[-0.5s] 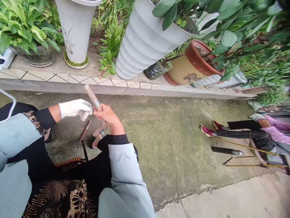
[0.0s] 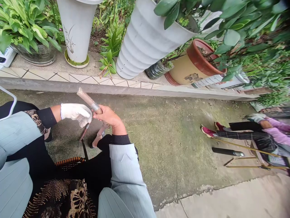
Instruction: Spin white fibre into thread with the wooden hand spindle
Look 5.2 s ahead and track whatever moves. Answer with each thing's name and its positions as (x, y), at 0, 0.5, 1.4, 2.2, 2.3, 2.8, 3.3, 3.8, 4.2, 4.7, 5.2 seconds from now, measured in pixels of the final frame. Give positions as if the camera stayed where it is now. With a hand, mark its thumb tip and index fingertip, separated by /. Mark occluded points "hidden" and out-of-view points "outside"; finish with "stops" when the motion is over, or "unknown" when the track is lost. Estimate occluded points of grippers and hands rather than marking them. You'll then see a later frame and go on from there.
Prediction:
bent wooden hand spindle with wound thread: (97, 110) (98, 110) (100, 105) (109, 105) (109, 106) (109, 103) (109, 104) (99, 108) (94, 127) (103, 106) (94, 125)
left hand: (90, 117)/(90, 122) (88, 117)/(87, 119) (91, 114)/(92, 118) (90, 106)/(91, 105) (90, 107)/(91, 106) (92, 106)/(92, 107) (89, 106)/(89, 107) (90, 114)/(87, 114) (92, 117)/(91, 120) (94, 115)/(93, 118) (89, 116)/(87, 118)
right hand: (93, 117)/(93, 112) (93, 117)/(94, 113) (94, 112)/(94, 106) (111, 98)/(105, 97) (110, 98)/(105, 98) (109, 99)/(105, 99) (108, 101)/(107, 103) (99, 112)/(100, 113) (99, 130)/(95, 130) (103, 109)/(103, 111) (97, 127)/(99, 128)

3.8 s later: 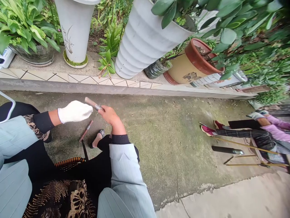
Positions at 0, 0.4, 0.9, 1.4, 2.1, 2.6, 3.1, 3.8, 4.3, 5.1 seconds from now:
bent wooden hand spindle with wound thread: (98, 108) (93, 127) (102, 106) (93, 125) (103, 104) (113, 99) (90, 125) (96, 103) (102, 105) (84, 126)
left hand: (89, 114)/(87, 114) (91, 117)/(91, 120) (93, 115)/(93, 118) (89, 116)/(86, 118) (89, 114)/(86, 117) (89, 110)/(88, 114) (82, 116)/(79, 117) (74, 124)/(72, 127) (75, 117)/(74, 120) (75, 113)/(74, 115)
right hand: (98, 112)/(99, 113) (98, 130)/(94, 130) (102, 108)/(102, 111) (97, 127)/(98, 128) (103, 110)/(103, 112) (111, 99)/(110, 102) (94, 126)/(95, 127) (95, 108)/(96, 110) (101, 110)/(99, 111) (87, 128)/(88, 129)

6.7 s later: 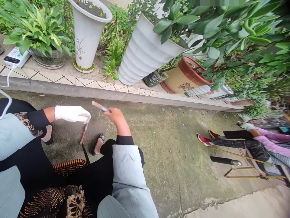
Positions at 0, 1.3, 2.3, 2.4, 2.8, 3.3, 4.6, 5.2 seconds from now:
bent wooden hand spindle with wound thread: (104, 109) (88, 129) (92, 126) (100, 117) (106, 109) (110, 106) (105, 111) (120, 105)
left hand: (88, 121)/(84, 124) (86, 112)/(84, 115) (85, 107)/(83, 110) (87, 111)/(84, 114) (90, 121)/(85, 124) (87, 109)/(85, 111) (90, 127)/(85, 129) (89, 119)/(85, 122)
right hand: (105, 113)/(106, 114) (94, 131)/(92, 129) (97, 129)/(95, 128) (103, 121)/(99, 120) (106, 113)/(108, 114) (109, 111)/(105, 111) (105, 115)/(106, 116) (118, 107)/(116, 108)

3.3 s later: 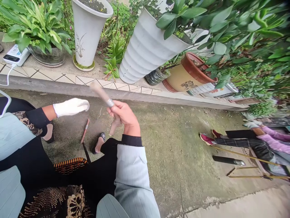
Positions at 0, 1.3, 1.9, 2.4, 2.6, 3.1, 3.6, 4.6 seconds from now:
bent wooden hand spindle with wound thread: (111, 104) (106, 110) (121, 103) (97, 114) (86, 132) (113, 104) (91, 127) (94, 125)
left hand: (88, 107)/(86, 110) (90, 126)/(85, 128) (89, 117)/(85, 121) (85, 113)/(83, 114) (84, 108)/(82, 110) (90, 123)/(85, 126) (85, 110)/(82, 111) (85, 108)/(83, 111)
right hand: (109, 110)/(106, 110) (106, 114)/(107, 115) (119, 105)/(117, 107) (99, 119)/(100, 120) (91, 135)/(92, 136) (110, 106)/(110, 107) (96, 132)/(94, 130) (99, 132)/(94, 127)

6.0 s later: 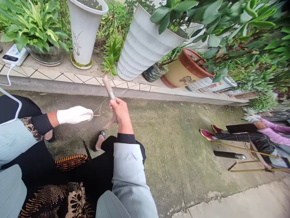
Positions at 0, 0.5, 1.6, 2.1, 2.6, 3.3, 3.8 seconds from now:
bent wooden hand spindle with wound thread: (112, 98) (89, 127) (89, 128) (102, 105) (102, 108) (92, 117) (103, 91)
left hand: (92, 118)/(88, 121) (86, 111)/(83, 113) (84, 104)/(82, 105) (89, 119)/(86, 120) (88, 113)/(87, 115) (90, 95)/(86, 97) (92, 104)/(88, 107)
right hand: (109, 100)/(108, 102) (95, 131)/(95, 130) (94, 131)/(92, 130) (102, 109)/(103, 109) (102, 114)/(101, 113) (97, 119)/(97, 120) (103, 95)/(105, 98)

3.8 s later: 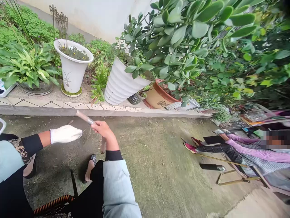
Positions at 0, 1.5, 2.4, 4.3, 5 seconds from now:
bent wooden hand spindle with wound thread: (91, 122) (92, 129) (89, 127) (96, 121) (77, 148)
right hand: (91, 126)/(93, 128) (92, 134)/(90, 134) (89, 133)/(88, 133) (96, 125)/(95, 126) (83, 152)/(84, 152)

